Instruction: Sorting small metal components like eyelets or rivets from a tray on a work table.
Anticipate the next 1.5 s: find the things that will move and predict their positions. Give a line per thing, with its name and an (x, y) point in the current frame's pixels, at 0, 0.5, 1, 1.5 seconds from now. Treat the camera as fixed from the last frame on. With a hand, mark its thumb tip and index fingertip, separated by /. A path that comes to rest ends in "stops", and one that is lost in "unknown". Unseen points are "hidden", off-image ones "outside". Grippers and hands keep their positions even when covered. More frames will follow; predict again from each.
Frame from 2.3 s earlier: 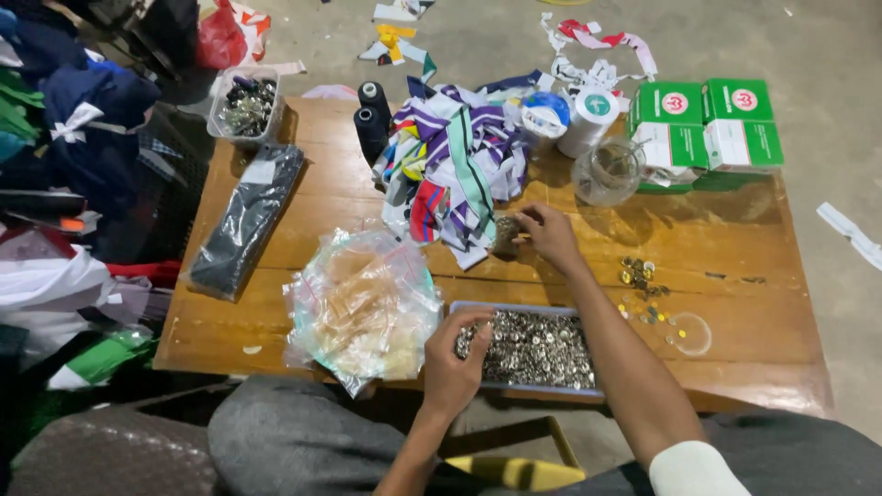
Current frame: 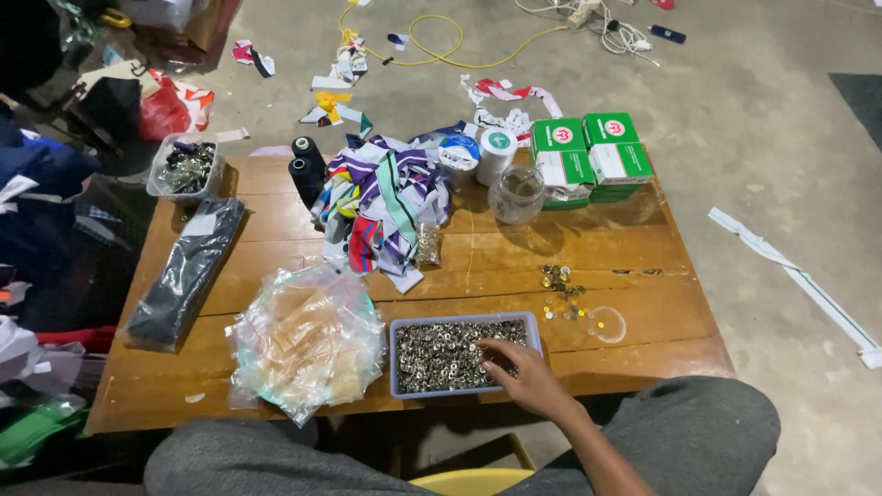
left hand: (349, 481)/(358, 468) (324, 345)/(320, 354) (336, 323)/(309, 304) (339, 319)/(313, 300)

